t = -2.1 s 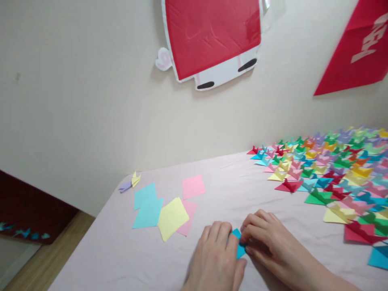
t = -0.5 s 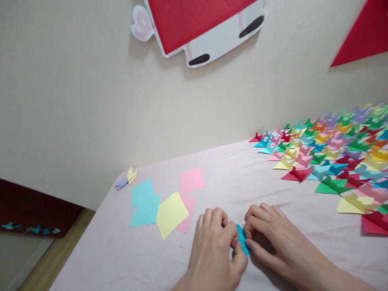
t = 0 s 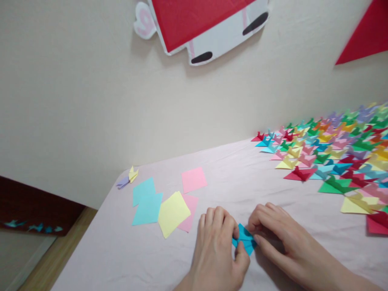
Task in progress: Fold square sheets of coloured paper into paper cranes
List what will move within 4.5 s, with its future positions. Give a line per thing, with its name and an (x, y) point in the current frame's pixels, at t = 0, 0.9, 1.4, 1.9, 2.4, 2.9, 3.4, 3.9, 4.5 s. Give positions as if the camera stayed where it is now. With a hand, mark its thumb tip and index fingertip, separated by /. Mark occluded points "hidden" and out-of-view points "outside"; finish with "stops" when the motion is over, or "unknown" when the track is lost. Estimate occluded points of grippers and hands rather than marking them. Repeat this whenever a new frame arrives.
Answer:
bright blue folded origami paper: (245, 239) (244, 242) (243, 243) (242, 240) (245, 245) (240, 249) (247, 250) (242, 250) (241, 247)
left hand: (234, 246)/(239, 242) (233, 251)/(241, 240) (231, 255)/(240, 241) (234, 249)/(239, 231) (227, 256)/(245, 234) (230, 254)/(238, 242) (244, 289)/(249, 269) (247, 289)/(242, 269) (251, 286)/(248, 265)
right hand: (256, 234)/(253, 241) (252, 238)/(244, 239) (255, 235)/(246, 239) (258, 239)/(247, 230) (250, 249)/(248, 248) (254, 267)/(249, 267) (258, 256)/(260, 267) (249, 242)/(252, 254) (249, 241)/(251, 253)

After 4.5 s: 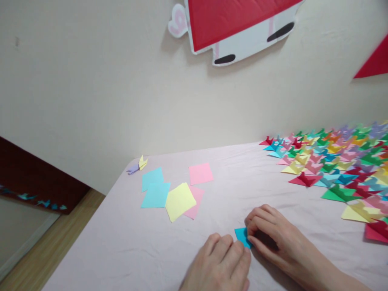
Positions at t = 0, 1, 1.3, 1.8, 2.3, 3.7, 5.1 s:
bright blue folded origami paper: (242, 237) (246, 237) (245, 236) (239, 233) (245, 247) (247, 253) (244, 247)
left hand: (249, 270)/(247, 253) (249, 272)/(248, 250) (248, 268)/(249, 249) (242, 273)/(248, 250) (242, 262)/(253, 252) (254, 279)/(249, 263) (232, 247)/(240, 253)
right hand: (250, 232)/(252, 243) (256, 243)/(249, 239) (259, 244)/(246, 234) (269, 238)/(259, 237) (256, 245)/(249, 250) (258, 256)/(252, 260) (255, 246)/(254, 253)

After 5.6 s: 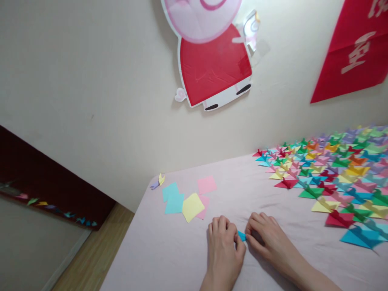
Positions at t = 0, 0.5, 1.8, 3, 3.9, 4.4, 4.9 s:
bright blue folded origami paper: (242, 236) (243, 236) (239, 237) (237, 237) (238, 232) (238, 236) (236, 231)
left hand: (233, 237)/(237, 236) (233, 237)/(238, 236) (232, 243)/(237, 236) (232, 241)/(236, 236) (229, 234)/(235, 232) (236, 231)/(237, 235) (230, 226)/(230, 232)
right hand: (248, 232)/(247, 238) (246, 229)/(245, 235) (251, 237)/(241, 235) stops

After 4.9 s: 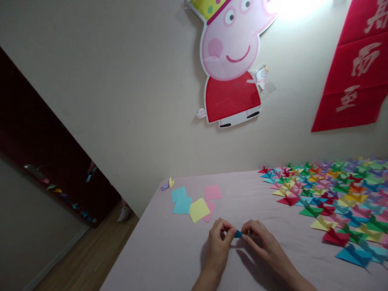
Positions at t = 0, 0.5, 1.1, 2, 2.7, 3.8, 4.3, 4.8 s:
bright blue folded origami paper: (238, 234) (239, 232) (244, 242) stops
left hand: (234, 229)/(233, 234) (236, 236)/(235, 232) (239, 239)/(243, 242) (233, 241)/(243, 239) (236, 239)/(242, 240) (239, 234)/(241, 236) (236, 231)/(238, 235) (236, 232)/(239, 235)
right hand: (244, 234)/(244, 238) (244, 230)/(246, 238) (244, 233)/(247, 239) (253, 242)/(243, 243) (250, 236)/(247, 242) stops

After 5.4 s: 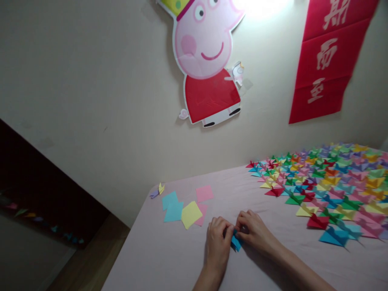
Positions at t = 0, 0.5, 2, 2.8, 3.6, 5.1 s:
bright blue folded origami paper: (235, 240) (234, 223) (235, 231) (239, 232) (242, 241) (244, 237)
right hand: (239, 231)/(239, 234) (239, 224)/(237, 224) (238, 219)/(236, 222) (247, 220)/(243, 216) (241, 224)/(235, 226) (253, 235)/(248, 242)

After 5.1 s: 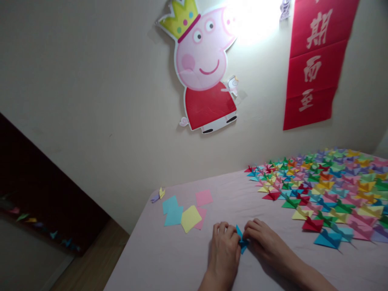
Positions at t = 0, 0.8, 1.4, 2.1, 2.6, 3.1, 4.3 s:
bright blue folded origami paper: (242, 240) (243, 240) (243, 242) (241, 242) (242, 243) (240, 228) (242, 231)
left hand: (237, 242)/(243, 242) (238, 236)/(240, 239) (239, 234)/(240, 238) (237, 238)/(239, 235) (237, 229)/(240, 234) (246, 231)/(247, 230) (241, 225)/(245, 235)
right hand: (251, 238)/(246, 245) (246, 233)/(248, 240) (246, 234)/(246, 237) (246, 234)/(243, 235) (243, 233)/(246, 236) (244, 228)/(244, 230) (245, 222)/(242, 222)

